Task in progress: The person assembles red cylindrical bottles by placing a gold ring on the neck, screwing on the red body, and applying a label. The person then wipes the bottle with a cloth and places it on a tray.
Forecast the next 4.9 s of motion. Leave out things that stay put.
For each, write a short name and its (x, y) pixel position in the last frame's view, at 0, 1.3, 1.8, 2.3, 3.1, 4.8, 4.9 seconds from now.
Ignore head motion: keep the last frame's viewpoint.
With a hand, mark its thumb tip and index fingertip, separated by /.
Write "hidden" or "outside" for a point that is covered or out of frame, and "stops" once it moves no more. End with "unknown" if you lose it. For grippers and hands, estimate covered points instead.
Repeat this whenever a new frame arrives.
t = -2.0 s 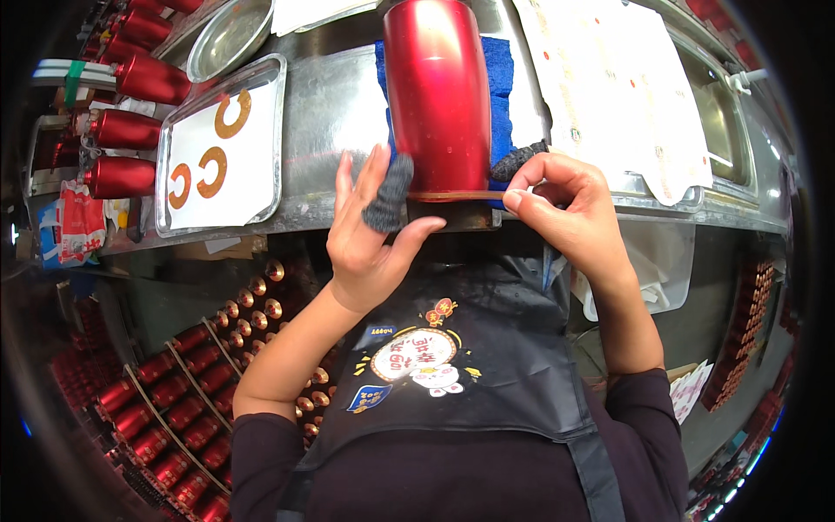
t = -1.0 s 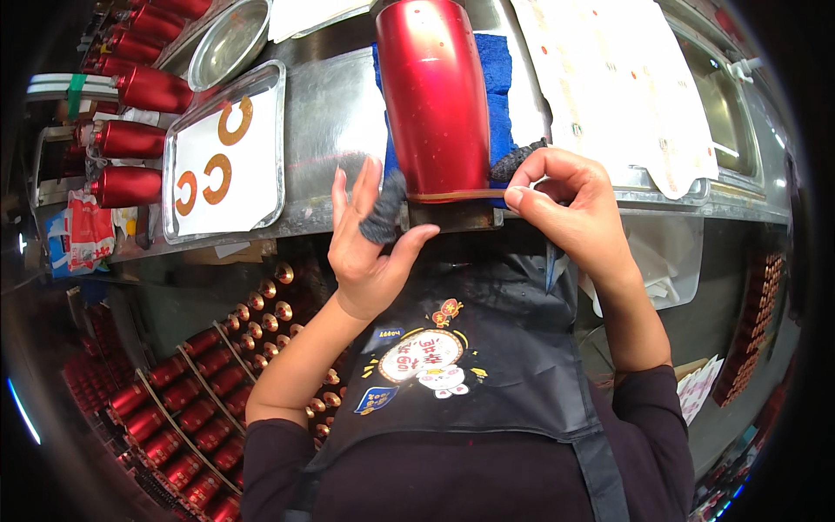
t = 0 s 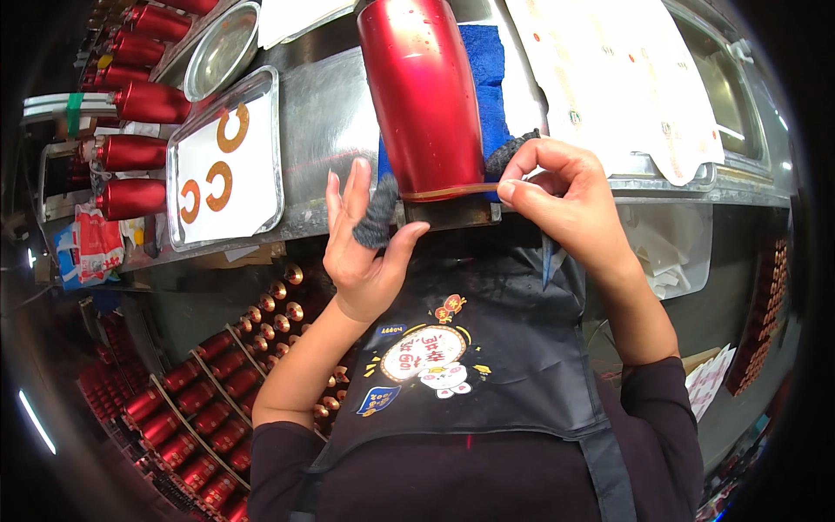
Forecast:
red bottle: (423, 97) (422, 96) (420, 94) (417, 95) (415, 95) (394, 81) (399, 89)
thin gold strip decal: (450, 193) (454, 192) (447, 193) (458, 190) (451, 191) hidden (427, 184)
blue squeegee card: (547, 261) (542, 254) (530, 249) (515, 253) (491, 259) (511, 265) hidden
left hand: (425, 222)/(397, 183) (427, 225)/(420, 201) (450, 192)/(412, 137) (426, 231)/(411, 200) (418, 222)/(417, 190) (446, 199)/(443, 174) (427, 187)/(429, 115)
right hand: (502, 192)/(511, 196) (500, 186)/(506, 192) (492, 184)/(500, 190) (430, 192)/(487, 155) (482, 177)/(480, 164) (510, 190)/(507, 161) (493, 210)/(484, 187)

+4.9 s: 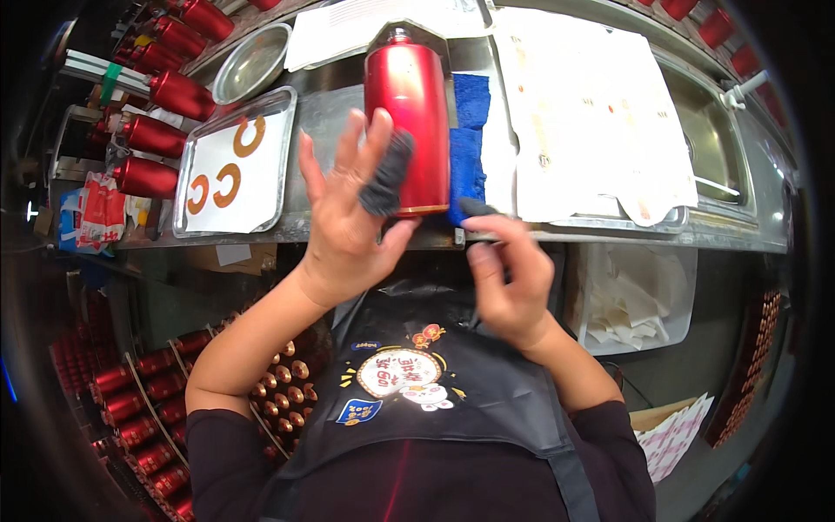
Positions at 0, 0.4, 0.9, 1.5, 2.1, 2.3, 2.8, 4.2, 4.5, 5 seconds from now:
red bottle: (410, 124) (415, 127) (431, 126) (431, 129) (434, 147) (434, 148) (436, 145) (431, 123) stops
thin gold strip decal: (421, 210) (412, 215) (436, 223) (430, 223) (441, 236) (441, 238) (440, 235) (431, 219) stops
gold-lettered label decal: hidden hidden (546, 57) (546, 57) (546, 57) (547, 55) (553, 43) (506, 123) (442, 127) (442, 130)
blue squeegee card: hidden hidden hidden (500, 222) (608, 69) (605, 75) (611, 68) (649, 93) (536, 100) (518, 233)
left hand: (421, 214)/(431, 149) (428, 214)/(399, 146) (434, 216)/(432, 158) (428, 222)/(414, 150) (441, 241)/(414, 160) (442, 242)/(418, 165) (449, 242)/(426, 163) (443, 172)/(425, 111) (406, 182)/(390, 140) (428, 189)/(417, 119)
right hand: (478, 241)/(471, 220) (461, 254)/(457, 234) (471, 265)/(459, 245) (476, 213)/(474, 201) (573, 39)/(591, 23) (572, 50)/(585, 31) (586, 29)/(589, 32) (516, 43)/(518, 33) (475, 40)/(470, 28) (458, 193)/(453, 111)

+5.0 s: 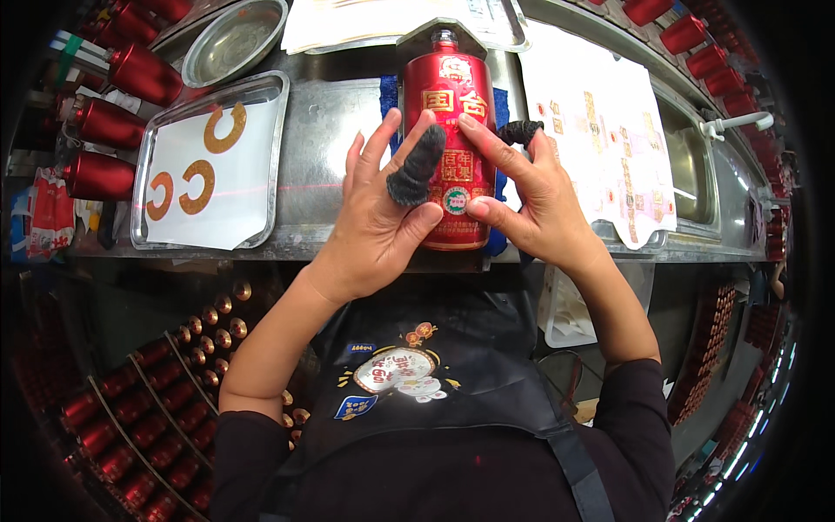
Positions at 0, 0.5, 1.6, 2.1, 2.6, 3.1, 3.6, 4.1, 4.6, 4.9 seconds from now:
blue squeegee card: (526, 256) (531, 267) (527, 241) (533, 243) (535, 262) (534, 264) (568, 196) (549, 200) (518, 254) (576, 140)
left hand: (440, 208)/(435, 134) (446, 212)/(445, 138) (451, 203)/(441, 116) (446, 209)/(432, 116) (441, 211)/(437, 127) (438, 216)/(431, 127) (437, 226)/(403, 115) (442, 238)/(398, 125) (447, 237)/(426, 135) (446, 240)/(398, 137)
right hand: (468, 213)/(468, 127) (467, 214)/(466, 123) (457, 192)/(457, 91) (469, 185)/(472, 93) (469, 208)/(474, 113) (467, 208)/(474, 115) (558, 126)/(543, 94) (542, 167)/(533, 140) (477, 198)/(480, 121) (588, 105)/(564, 100)

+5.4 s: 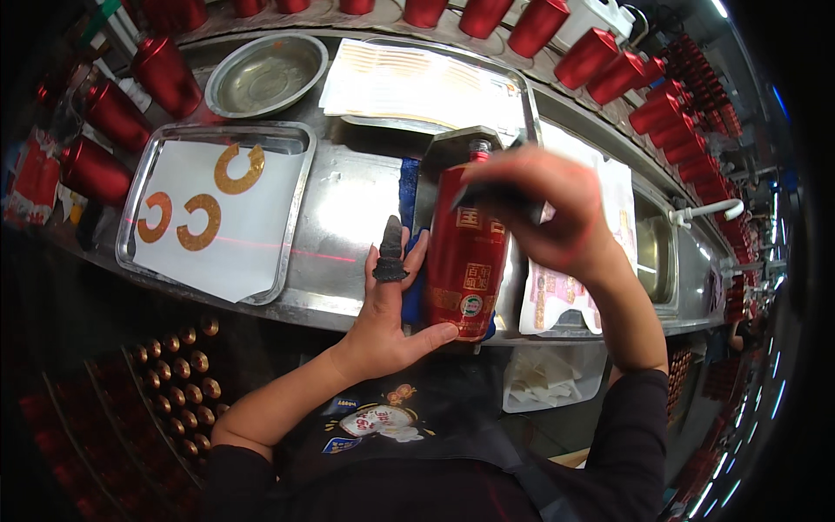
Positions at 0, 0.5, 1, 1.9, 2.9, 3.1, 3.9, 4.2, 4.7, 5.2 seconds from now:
red bottle: (470, 248) (470, 249) (464, 241) (463, 244) (443, 237) (445, 238) (461, 242) (459, 240) (453, 235) (461, 229)
thin gold strip decal: (467, 338) (458, 340) (452, 329) (449, 328) (431, 328) (433, 327) (451, 330) (448, 325) (445, 318) (442, 320)
gold-lettered label decal: (479, 258) (478, 257) (475, 244) (471, 244) (418, 237) (417, 237) (477, 248) (484, 260) (482, 247) (493, 228)
blue squeegee card: (493, 198) (545, 205) (514, 204) (500, 161) (519, 307) (518, 290) (548, 212) (434, 336) (512, 295) (426, 314)
left hand: (451, 334)/(403, 233) (448, 320)/(406, 233) (432, 286)/(400, 223) (446, 329)/(442, 239) (438, 336)/(400, 218) (441, 336)/(395, 217) (440, 318)/(427, 238) (450, 319)/(456, 261) (439, 315)/(428, 275) (435, 314)/(382, 238)
right hand: (490, 189)/(487, 163) (534, 209)/(549, 194) (508, 215)/(511, 198) (490, 194)/(501, 179) (505, 294)/(519, 292) (508, 283)/(519, 286) (525, 204)/(537, 200) (442, 340)/(451, 326) (490, 296)/(504, 293) (446, 330)/(428, 326)

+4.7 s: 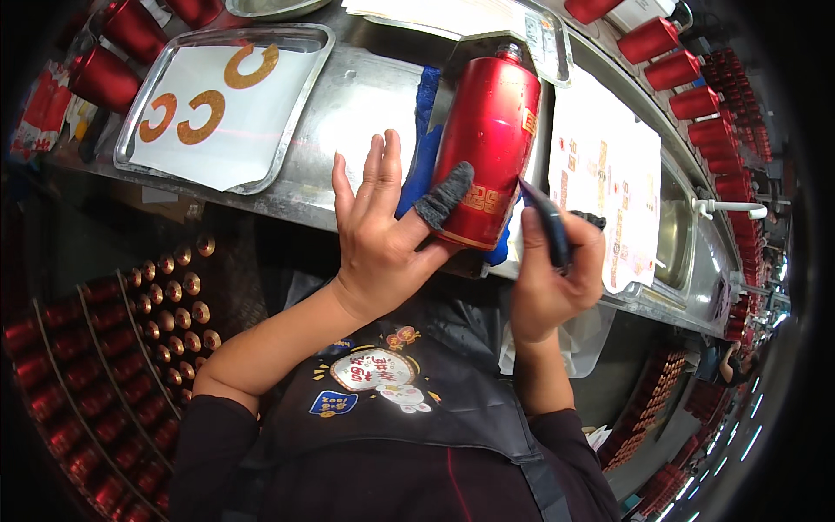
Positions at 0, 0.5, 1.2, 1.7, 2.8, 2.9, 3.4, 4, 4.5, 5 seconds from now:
thin gold strip decal: (465, 243) (463, 244) (460, 246) (461, 251) (467, 245) (464, 242) (468, 244) (453, 238) (446, 232) (455, 236)
gold-lettered label decal: (517, 167) (532, 147) (514, 144) (498, 160) (490, 145) (503, 149) (500, 151) (492, 144) (471, 138) (476, 140)
blue squeegee card: (547, 224) (445, 230) (507, 195) (577, 84) (525, 291) (516, 261) (498, 301) (498, 301) (486, 298) (486, 293)
left hand: (459, 239)/(452, 190) (452, 239)/(405, 138) (469, 253)/(452, 146) (461, 254)/(452, 153) (428, 216)/(421, 135) (430, 209)/(421, 137) (443, 220)/(421, 142) (467, 246)/(458, 157) (458, 239)/(439, 164) (446, 202)/(431, 139)
right hand: (521, 223)/(538, 220) (466, 254)/(448, 242) (499, 201)/(514, 183) (550, 111)/(564, 94) (531, 241)/(524, 233) (484, 253)/(508, 235) (493, 236)/(508, 222) (489, 238)/(499, 220) (480, 235)/(495, 216) (479, 218)/(497, 219)

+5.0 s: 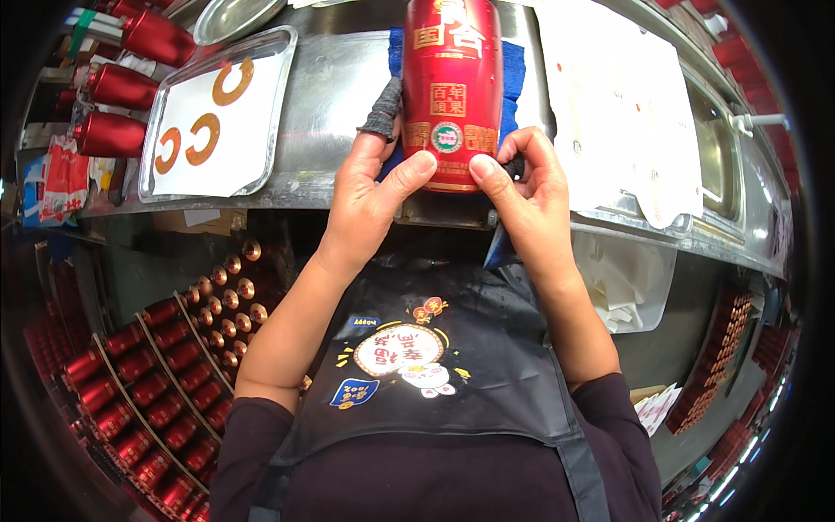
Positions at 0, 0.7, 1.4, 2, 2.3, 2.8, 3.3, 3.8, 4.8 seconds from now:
red bottle: (451, 89) (463, 90) (464, 92) (462, 89) (464, 91) (473, 90) (491, 97) (327, 214) hidden
thin gold strip decal: (451, 188) (454, 188) (469, 190) (450, 189) (461, 193) (468, 195) (487, 185) (365, 348) hidden
gold-lettered label decal: (449, 82) (470, 82) (466, 84) (461, 83) (465, 87) (473, 91) (495, 90) (332, 219) hidden
blue squeegee card: (501, 245) (520, 246) (561, 186) (514, 185) (546, 176) (554, 53) (578, 238) (438, 287) (438, 194)
left hand: (431, 153)/(409, 95) (421, 142)/(428, 109) (433, 153)/(416, 98) (443, 199)/(420, 132) (440, 204)/(421, 181) (429, 100)/(423, 74) outside/(456, 1) (226, 129)/(239, 118) (283, 234)/(277, 224)
right hand: (473, 163)/(499, 161) (483, 167)/(517, 161) (589, 149)/(565, 138) (518, 173)/(532, 159) (541, 157)/(551, 142) (520, 39)/(524, 28) (553, 175)/(570, 129) (402, 291)/(364, 194) (412, 210)/(458, 150)

